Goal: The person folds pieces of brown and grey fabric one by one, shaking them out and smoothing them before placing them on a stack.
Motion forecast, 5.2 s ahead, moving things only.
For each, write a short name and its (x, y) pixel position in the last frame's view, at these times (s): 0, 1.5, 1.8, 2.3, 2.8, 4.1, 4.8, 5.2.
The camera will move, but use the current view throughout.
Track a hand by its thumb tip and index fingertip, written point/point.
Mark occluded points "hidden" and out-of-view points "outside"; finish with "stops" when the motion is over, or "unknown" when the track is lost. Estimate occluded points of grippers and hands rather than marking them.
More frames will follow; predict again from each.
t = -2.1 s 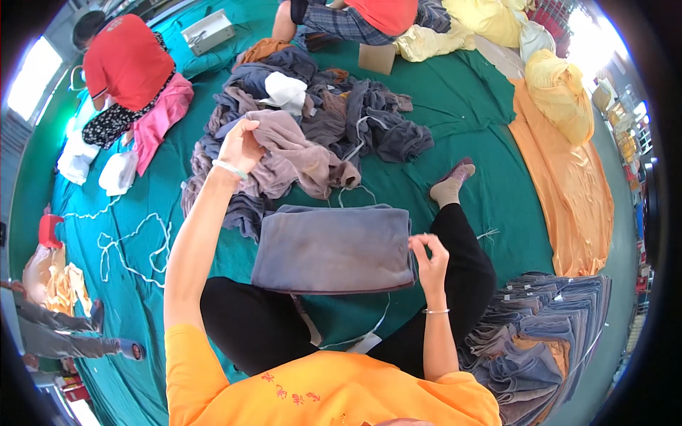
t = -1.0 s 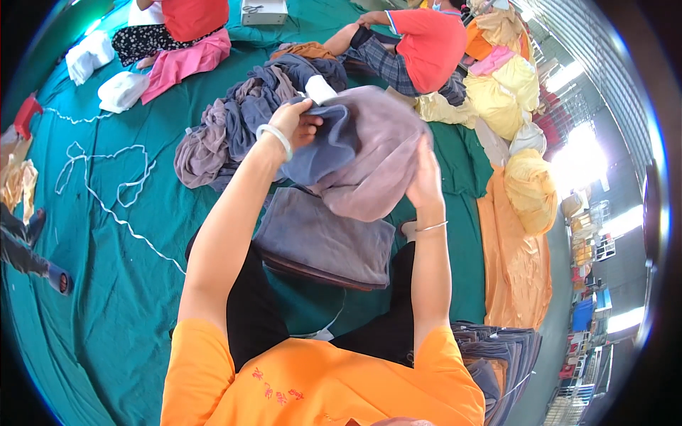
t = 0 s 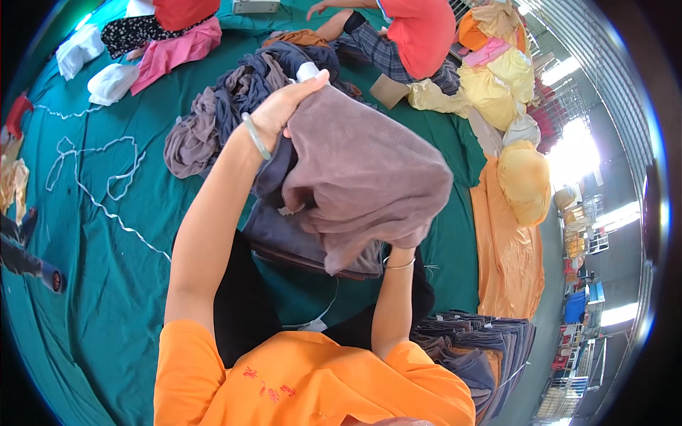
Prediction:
brown towel: (362, 176) (334, 226) (333, 233) (315, 225) stops
grey towel: (273, 176) (234, 195) (226, 226) (249, 190) (285, 151) (390, 201) (398, 179) (392, 199)
left hand: (328, 79)/(329, 106) (217, 226)/(231, 216) (253, 183)/(249, 174) (288, 121)/(284, 124) (282, 72)/(307, 94) (329, 102)/(332, 105) (327, 76)/(329, 43) (257, 179)/(278, 164)
right hand: (446, 189)/(421, 165) (467, 287)/(454, 282) (421, 239)/(415, 237) (353, 241)/(365, 217) (317, 132)/(300, 125) (524, 239)/(517, 227) (505, 200)/(503, 195) (489, 267)/(482, 261)

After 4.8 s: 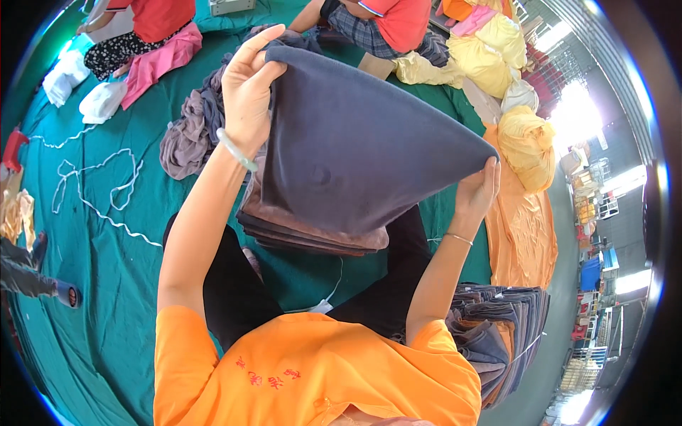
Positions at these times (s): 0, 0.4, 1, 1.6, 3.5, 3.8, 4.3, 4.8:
grey towel: (357, 144) (352, 165) (325, 201) (315, 209) stops
brown towel: (292, 128) (292, 128) (292, 128) (292, 128) (371, 101) (374, 92) (385, 101) (342, 126)
grey towel: hidden hidden hidden (227, 161) (269, 126) (282, 147) (275, 137) (269, 127)
left hand: (285, 61)/(282, 30) (230, 165)/(246, 148) (297, 176)/(297, 145) (244, 143)/(234, 135) (249, 63)/(268, 72) (315, 102)/(312, 124) (343, 120)/(340, 112) (288, 77)/(291, 79)
right hand: (497, 162)/(494, 156) (487, 233)/(479, 228) (366, 204)/(379, 191) (343, 233)/(361, 212) (412, 89)/(419, 67) (463, 75)/(427, 46) (472, 90)/(432, 59) (420, 136)/(395, 131)

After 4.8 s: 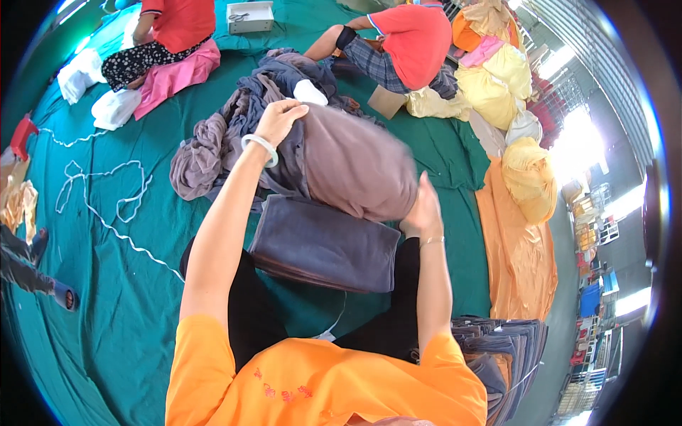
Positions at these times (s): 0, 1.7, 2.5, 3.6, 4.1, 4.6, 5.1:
brown towel: (357, 165) (339, 260) (359, 195) (321, 244) stops
grey towel: (286, 160) (240, 219) (256, 187) (262, 175) (341, 122) (330, 157) (344, 168)
left hand: (308, 111)/(310, 113) (226, 270)/(228, 264) (272, 163)/(278, 152) (289, 118)/(269, 138) (313, 162)/(319, 130) (328, 124)/(341, 123) (346, 168)/(352, 149)
right hand: (430, 177)/(407, 170) (448, 310)/(442, 312) (433, 213)/(434, 199) (343, 227)/(355, 198) (352, 112)/(342, 111) (341, 167)/(360, 144) (378, 171)/(374, 160)

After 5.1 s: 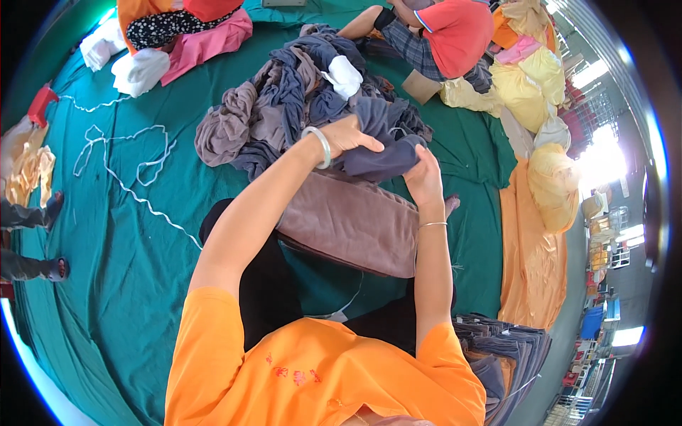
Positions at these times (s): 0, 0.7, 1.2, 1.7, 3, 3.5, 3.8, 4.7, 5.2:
grey towel: (382, 147) (387, 144) (399, 143) (428, 159) (355, 224) stops
brown towel: (223, 133) (223, 133) (223, 133) (223, 133) (223, 133) (223, 133) (230, 124) (267, 133) (321, 118)
left hand: (385, 147)/(391, 129) (349, 90)/(352, 88) (354, 82)/(345, 85) (361, 116)/(351, 109) (305, 197)/(299, 182) (307, 168)/(296, 143) (240, 145)/(215, 128) (305, 173)/(293, 167) (367, 122)/(368, 114)
right hand: (415, 154)/(412, 143) (474, 169)/(461, 162) (496, 179)/(494, 171) (521, 222)/(522, 219) (414, 266)/(418, 263) (388, 238)/(403, 217) (388, 242)/(405, 222) (392, 242)/(406, 226) (386, 234)/(400, 218)

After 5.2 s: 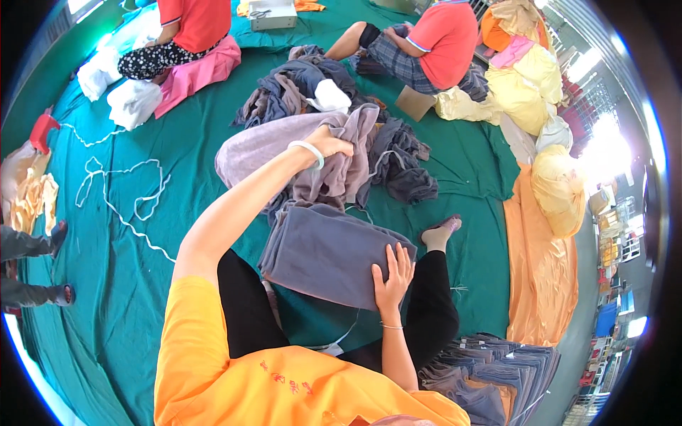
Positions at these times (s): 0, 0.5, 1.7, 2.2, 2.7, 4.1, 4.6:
brown towel: (298, 154) (371, 179) (403, 177) (423, 202) (362, 191) (446, 177) (372, 261)
left hand: (350, 153)/(351, 143) (380, 152)/(382, 148) (357, 143)/(362, 127) (353, 152)/(360, 149) (324, 127)/(348, 129) (328, 117)/(337, 108) (303, 225)/(297, 221)
right hand: (377, 267)/(391, 250) (387, 196)/(393, 177) (479, 177)/(463, 169) (511, 200)/(492, 190) (461, 204)/(425, 185) (561, 252)/(554, 242) (466, 279)/(459, 273)

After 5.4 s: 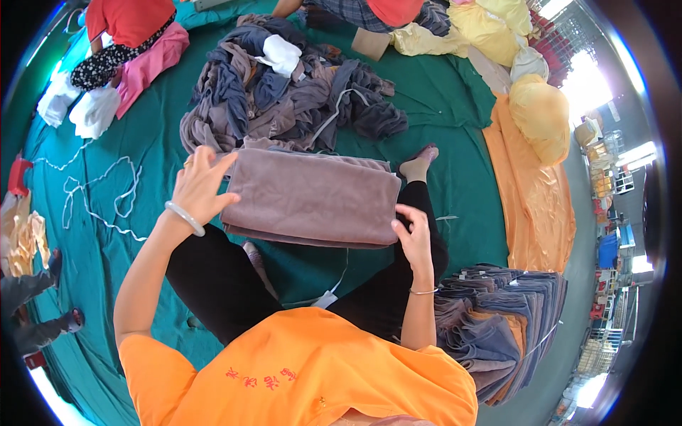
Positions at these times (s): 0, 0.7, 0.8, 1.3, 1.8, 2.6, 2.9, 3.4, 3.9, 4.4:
brown towel with logo: hidden hidden (236, 156) (267, 90) (328, 80) (351, 107) (328, 110) (367, 103) (366, 65) (313, 211)
left hand: (238, 202)/(238, 158) (249, 147)/(238, 122) (248, 160)/(234, 140) (280, 69)/(283, 73) (261, 44)/(307, 38) (263, 62)/(275, 55) (236, 37)/(267, 48) (242, 24)/(261, 26) (228, 22)/(243, 22) (204, 219)/(207, 212)
right hand: (393, 222)/(397, 206) (346, 197)/(360, 171) (343, 197)/(357, 171) (347, 194)/(359, 169) (374, 131)/(371, 115) (455, 126)/(442, 119) (462, 143)/(424, 127) (537, 150)/(527, 132) (537, 131)/(529, 118) (444, 232)/(432, 230)

